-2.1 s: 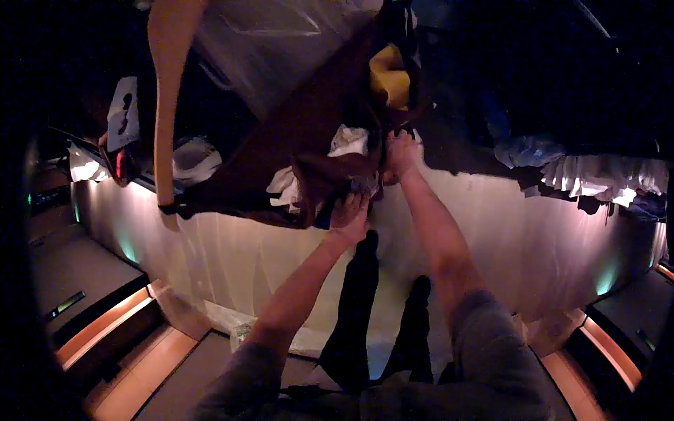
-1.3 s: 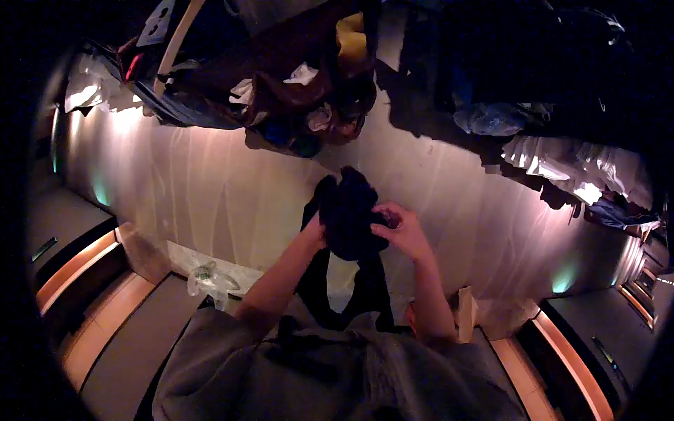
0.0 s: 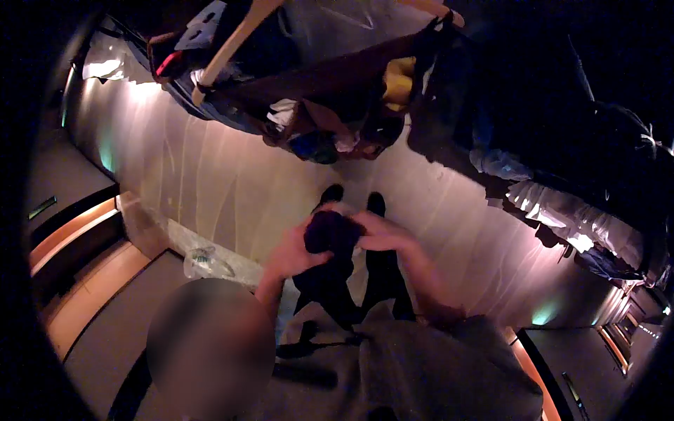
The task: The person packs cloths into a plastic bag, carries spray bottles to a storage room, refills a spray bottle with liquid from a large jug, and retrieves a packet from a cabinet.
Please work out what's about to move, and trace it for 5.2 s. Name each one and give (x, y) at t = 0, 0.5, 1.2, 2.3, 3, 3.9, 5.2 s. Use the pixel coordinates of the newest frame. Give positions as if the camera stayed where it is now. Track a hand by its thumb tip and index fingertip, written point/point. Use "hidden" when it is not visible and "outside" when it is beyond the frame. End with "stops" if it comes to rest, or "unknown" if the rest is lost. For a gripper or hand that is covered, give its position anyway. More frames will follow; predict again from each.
dark purple cloth: (332, 234) (319, 254) (335, 268) (303, 270) hidden (212, 304) (162, 303)
green cloth: hidden (324, 156) (324, 156) (317, 184) (261, 326) (190, 286) (158, 287)
brown cloth: (366, 149) (366, 149) (380, 151) (285, 248) (231, 315) (197, 297) (148, 292)
pale cream cloth: hidden hidden hidden hidden hidden (203, 299) (159, 311)
clear plastic bag: (207, 263) (207, 263) (207, 263) (207, 263) (207, 263) (207, 263) (162, 276)
left hand: (334, 256)/(326, 204) (329, 271)/(320, 251) (339, 279)/(324, 257) (310, 273)/(295, 267) (260, 324)/(257, 307) (170, 321)/(172, 314) (140, 315)/(142, 297)
right hand: (349, 239)/(335, 223) (382, 170)/(382, 169) (392, 153)/(397, 144) (335, 193)/(334, 184) (235, 304)/(238, 295) (199, 292)/(206, 292) (155, 280)/(156, 282)

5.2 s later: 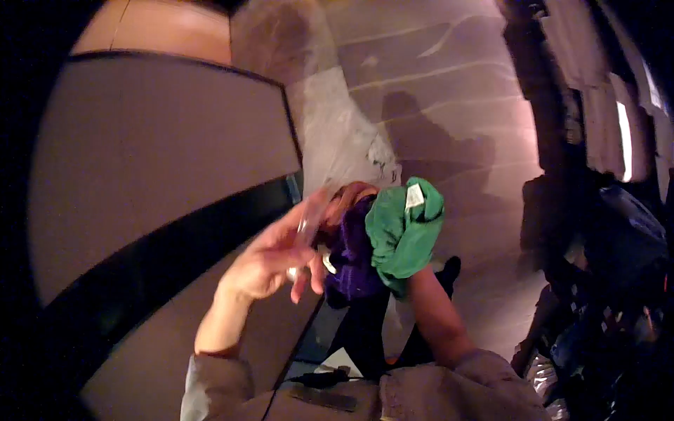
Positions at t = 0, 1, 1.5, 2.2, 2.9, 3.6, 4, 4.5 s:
green cloth: (405, 232) (354, 215) hidden hidden hidden hidden hidden hidden
clear plastic bag: (348, 168) (388, 206) (338, 186) hidden hidden hidden hidden hidden
left hand: (308, 264)/(323, 194) (240, 242)/(266, 208) (293, 175)/(291, 168) (519, 19)/(510, 16) unknown
right hand: (405, 207)/(384, 201) (421, 199)/(416, 184) (349, 282)/(351, 266) unknown

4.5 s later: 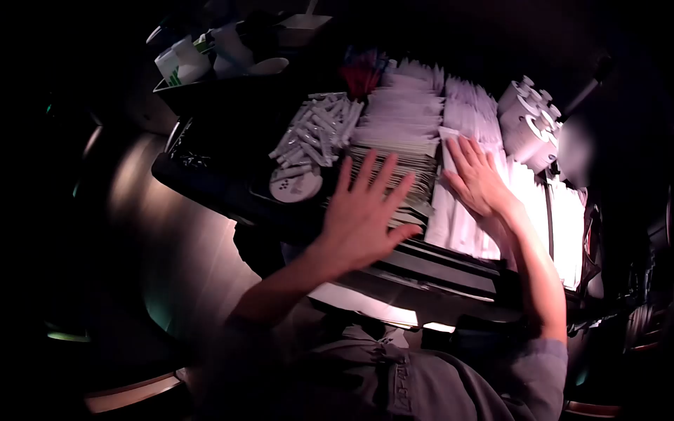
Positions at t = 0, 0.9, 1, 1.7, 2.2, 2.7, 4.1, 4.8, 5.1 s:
left hand: (414, 225)/(411, 174) (415, 230)/(414, 181) (412, 230)/(413, 183) (410, 233)/(413, 185) (363, 118)/(368, 88) (568, 304)/(572, 295) (589, 350)/(588, 347) (584, 284)/(583, 279) (579, 276)/(576, 273)
right hand: (448, 172)/(454, 141) (453, 166)/(455, 133) (448, 171)/(457, 139) (478, 181)/(488, 153) (579, 279)/(585, 259) (568, 404)/(573, 398) (570, 402)/(569, 401) (563, 386)/(561, 387) (557, 374)/(554, 375)

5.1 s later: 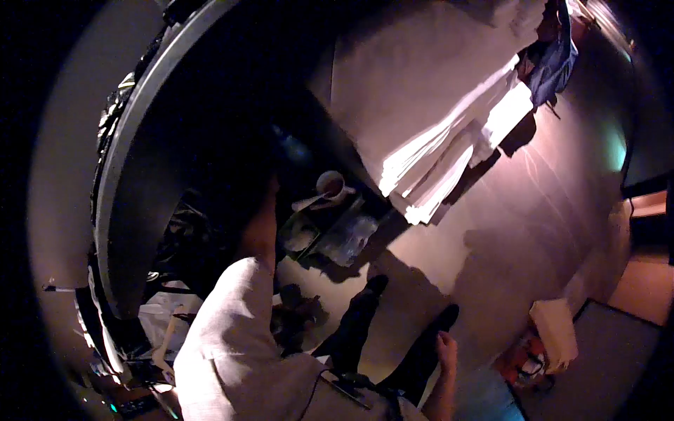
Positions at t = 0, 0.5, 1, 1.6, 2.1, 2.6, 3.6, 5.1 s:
gray cleaning caddy with green bins: (321, 210) (313, 287) (359, 314) (349, 323) (356, 324) (360, 325) (367, 301) (429, 400)
white spray bottle with gray and blue trigger: hidden (315, 214) (369, 358) outside (466, 384) (451, 355) (412, 349) outside
white spray bottle with gray and blue trigger: hidden (299, 183) (410, 297) (410, 296) (410, 282) (415, 284) (387, 308) outside
gray and blue spray head: hidden hidden (400, 278) (417, 277) (412, 261) (422, 265) (391, 297) outside
left hand: (276, 168)/(274, 168) (280, 238)/(281, 240) (346, 314)/(349, 300) (361, 313)/(356, 304) (364, 305)/(358, 302) (367, 312)/(361, 303) (363, 289)/(344, 270) (478, 418)/(513, 392)
right hand: (436, 337)/(438, 334) (407, 324)/(412, 311) (344, 375)/(352, 367) outside (515, 387)/(514, 382) (423, 326)/(453, 313) (400, 321)/(427, 310) outside

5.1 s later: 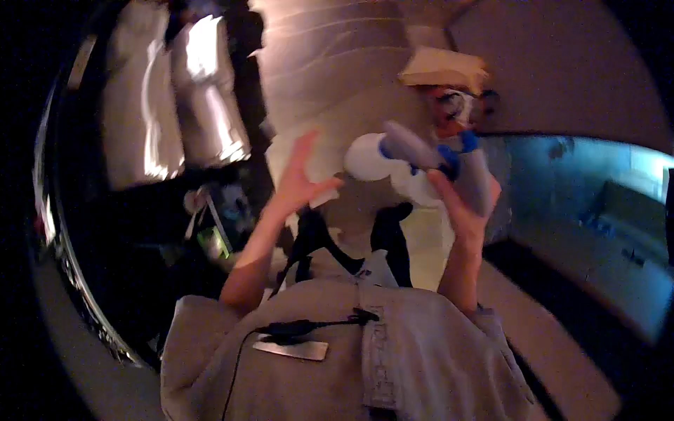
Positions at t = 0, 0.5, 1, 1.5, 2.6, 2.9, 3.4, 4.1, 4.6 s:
white spray bottle with gray and blue trigger: (437, 184) (601, 238) (611, 247) (615, 233) (570, 222) stops
white spray bottle with gray and blue trigger: (381, 154) (562, 198) (601, 192) (618, 187) (595, 212) (583, 218) (582, 217) (573, 214) (573, 214)
gray and blue spray head: (409, 145) (565, 186) (606, 191) (619, 181) (593, 214) (581, 222) (581, 220) (578, 222) (572, 236)
left hand: (337, 180)/(317, 133) (570, 205)/(570, 189) (607, 199)/(607, 189) (621, 191)/(621, 184) (596, 214)/(595, 214) (584, 218)/(584, 219) (584, 216)/(582, 220) (575, 213)/(574, 218) (576, 232)/(575, 235)
right hand: (435, 172)/(454, 162) (601, 229)/(603, 230) (618, 253)/(617, 259) (618, 234)/(615, 236) (569, 222)/(566, 225) (579, 215)/(576, 216) (584, 217)/(583, 223) (579, 218)/(578, 221) (571, 233)/(569, 234)

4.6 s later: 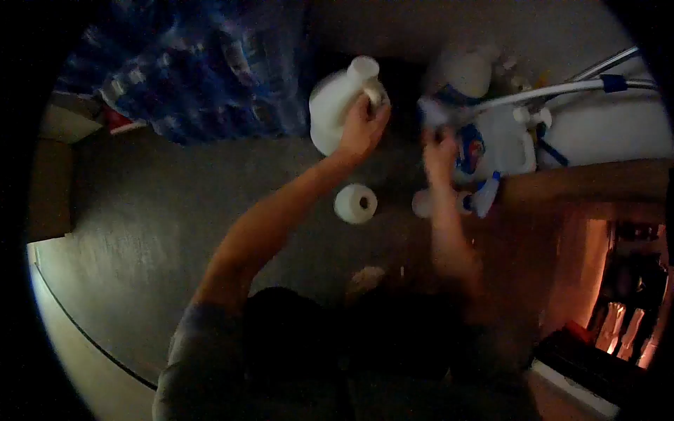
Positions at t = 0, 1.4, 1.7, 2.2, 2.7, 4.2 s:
gray and blue spray head: (434, 114) hidden (398, 167) stops
large white jug: (345, 108) (275, 221) (269, 222) (260, 208) (260, 202) (258, 189)
white jug cap: (364, 68) (450, 190) (463, 224) (431, 246) stops
left hand: (386, 112)/(375, 96) (333, 195)/(320, 183) (337, 207)/(325, 198) (337, 201)/(325, 193) (342, 200)/(329, 192) (348, 200)/(336, 188)
right hand: (427, 126)/(435, 127) (408, 182)/(412, 161) (430, 219)/(442, 189) (407, 246)/(412, 224) stops

